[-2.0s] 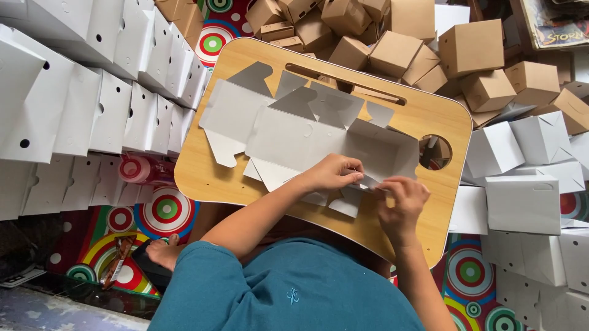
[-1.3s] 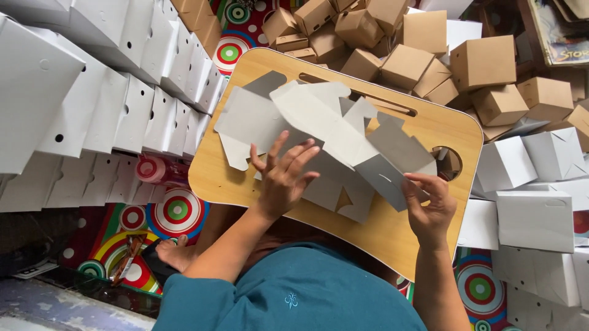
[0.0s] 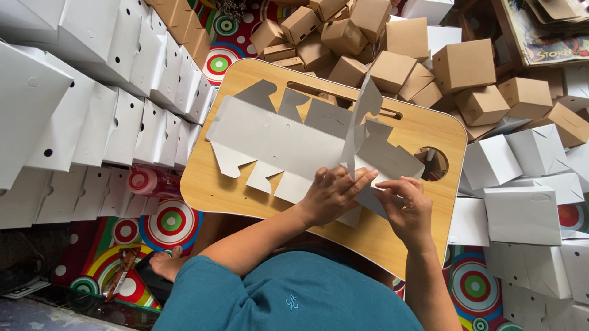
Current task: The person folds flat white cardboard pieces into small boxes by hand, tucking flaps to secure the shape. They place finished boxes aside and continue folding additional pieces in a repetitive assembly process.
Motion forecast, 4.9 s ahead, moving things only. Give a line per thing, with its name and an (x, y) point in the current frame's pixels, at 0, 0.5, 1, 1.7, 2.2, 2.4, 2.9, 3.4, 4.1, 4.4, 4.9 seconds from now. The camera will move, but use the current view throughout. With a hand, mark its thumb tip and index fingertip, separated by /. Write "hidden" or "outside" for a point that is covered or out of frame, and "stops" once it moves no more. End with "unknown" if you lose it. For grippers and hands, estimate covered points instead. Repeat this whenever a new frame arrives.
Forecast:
white cardboard box blank, folding into a box: (375, 152) (383, 157) (358, 158) (360, 157) (311, 128) (322, 131) (369, 166) (361, 170) (396, 179) (403, 177) (397, 181)
left hand: (364, 201)/(376, 175) (369, 189)/(366, 189) (346, 205)/(332, 160) (337, 190)/(372, 168) (309, 171)/(332, 147) (319, 168)/(348, 155) (331, 208)/(326, 182) (350, 217)/(350, 177) (364, 214)/(373, 178) (369, 219)/(381, 172) (369, 221)/(383, 177)
right hand: (377, 192)/(378, 188) (377, 194)/(381, 190) (400, 238)/(468, 176) (350, 195)/(376, 160) (363, 194)/(378, 169) (365, 178)/(374, 151) (402, 206)/(433, 157) (369, 192)/(378, 165) (403, 200)/(433, 180) (401, 190)/(426, 171) (395, 191)/(397, 176)

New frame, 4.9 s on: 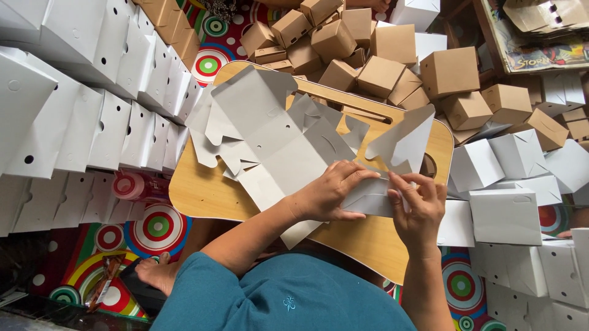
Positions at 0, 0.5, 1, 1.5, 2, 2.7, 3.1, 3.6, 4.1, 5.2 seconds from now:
white cardboard box blank, folding into a box: (391, 179) (389, 185) (384, 187) (374, 193) (371, 200) (368, 198) (366, 194) (367, 196) (370, 199) (381, 207)
left hand: (364, 218)/(378, 175) (367, 215)/(389, 180) (375, 218)/(389, 167) (375, 224)/(361, 157) (371, 213)/(358, 163) (366, 206)/(347, 161) (361, 195)/(345, 158) (360, 196)/(347, 156) (363, 196)/(353, 157) (374, 248)/(377, 201)
right hand: (389, 189)/(392, 174) (407, 186)/(416, 161) (394, 195)/(399, 169) (391, 222)/(409, 181) (403, 199)/(399, 171) (394, 200)/(397, 171) (393, 201)/(396, 172) (394, 201)/(397, 173) (394, 210)/(399, 177) (417, 210)/(393, 202)

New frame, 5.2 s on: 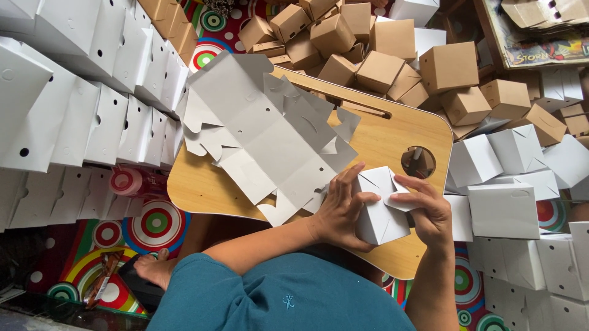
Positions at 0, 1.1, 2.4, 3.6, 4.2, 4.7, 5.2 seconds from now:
white cardboard box blank, folding into a box: (381, 205) (380, 208) (379, 211) (376, 202) (374, 208) (476, 197) (532, 142)
left hand: (375, 247)/(377, 200) (373, 250)/(374, 203) (371, 256)/(370, 205) (377, 223)/(366, 176) (374, 221)/(366, 176) (353, 226)/(358, 187) (265, 234)/(283, 191)
right hand: (418, 208)/(394, 201) (395, 219)/(385, 208) (397, 224)/(381, 211) (411, 217)/(400, 198) (421, 237)/(405, 184) (513, 207)/(486, 181) (486, 198)/(471, 185)

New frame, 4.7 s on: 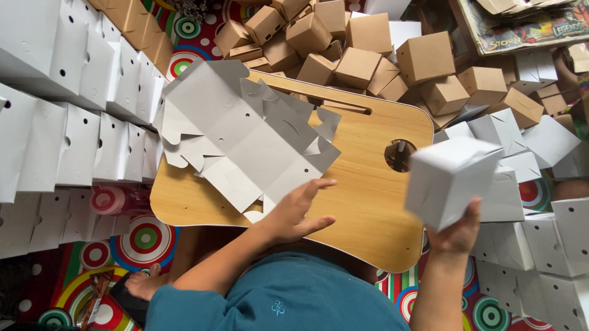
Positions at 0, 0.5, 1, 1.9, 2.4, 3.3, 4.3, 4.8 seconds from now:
white cardboard box blank, folding into a box: (451, 182) (503, 123) (496, 121) stops
white cardboard box blank, folding into a box: (247, 136) (244, 136) (260, 170) (297, 180) (293, 184) (299, 186) (294, 171) (295, 169)
flat white cardboard box blank: hidden (290, 200) (209, 147) stops
left hand: (333, 222)/(336, 182) (251, 238)/(265, 192) (318, 238)/(338, 227) (339, 167)/(342, 168) (339, 173)/(340, 169) (323, 245)/(346, 191) (320, 193)/(324, 198) (321, 195)/(324, 195)
right hand: (487, 188)/(462, 165) (464, 181)/(450, 171) (341, 185)/(351, 158) (385, 172)/(384, 172) (355, 168)/(352, 167) (363, 226)/(365, 229) (342, 207)/(342, 209) (329, 212)/(339, 198)

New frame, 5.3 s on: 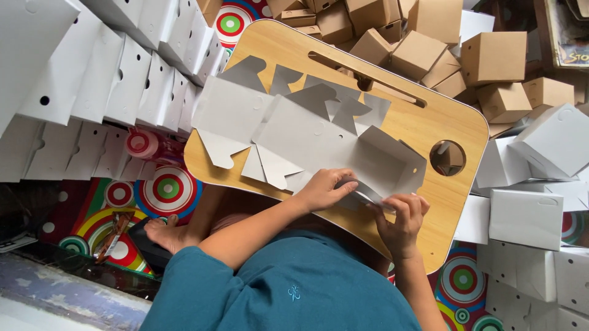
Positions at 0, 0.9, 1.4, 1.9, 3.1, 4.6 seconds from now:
white cardboard box blank, folding into a box: (339, 152) (342, 154) (363, 149) (375, 149) (405, 180) (402, 183)
left hand: (357, 185)/(355, 187) (348, 225)/(354, 177) (370, 166)/(365, 172) (392, 178)/(387, 182) (363, 225)/(355, 153) (377, 206)/(383, 177)
right hand: (370, 203)/(385, 201) (385, 196)/(391, 193) (398, 191)/(405, 184) (394, 193)/(400, 189) (427, 243)/(473, 179) (409, 192)/(428, 179)

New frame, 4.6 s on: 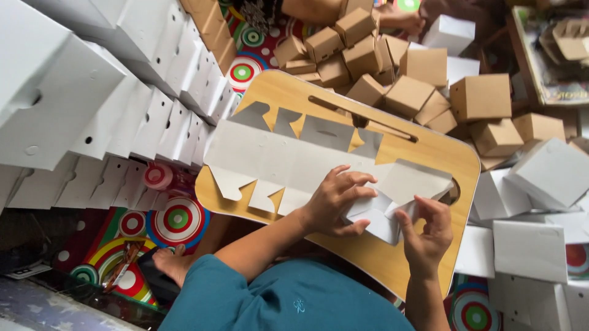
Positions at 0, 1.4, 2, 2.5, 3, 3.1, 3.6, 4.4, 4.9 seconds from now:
white cardboard box blank, folding into a box: (391, 202) (382, 202) (372, 208) (381, 206) (381, 207) (380, 208) (379, 210) (386, 207) (391, 207)
left hand: (368, 222)/(373, 195) (375, 230)/(388, 200) (375, 234)/(342, 171) (374, 240)/(387, 212) (370, 243)/(381, 212) (370, 241)/(382, 213) (370, 256)/(379, 202) (380, 251)/(385, 206) (374, 248)/(385, 198)
right hand: (400, 211)/(417, 199) (387, 216)/(396, 192) (389, 232)/(409, 200) (427, 229)/(407, 186) (411, 210)/(412, 187) (411, 211)/(410, 190) (407, 216)/(403, 193) (400, 216)/(399, 191) (425, 213)/(401, 208)

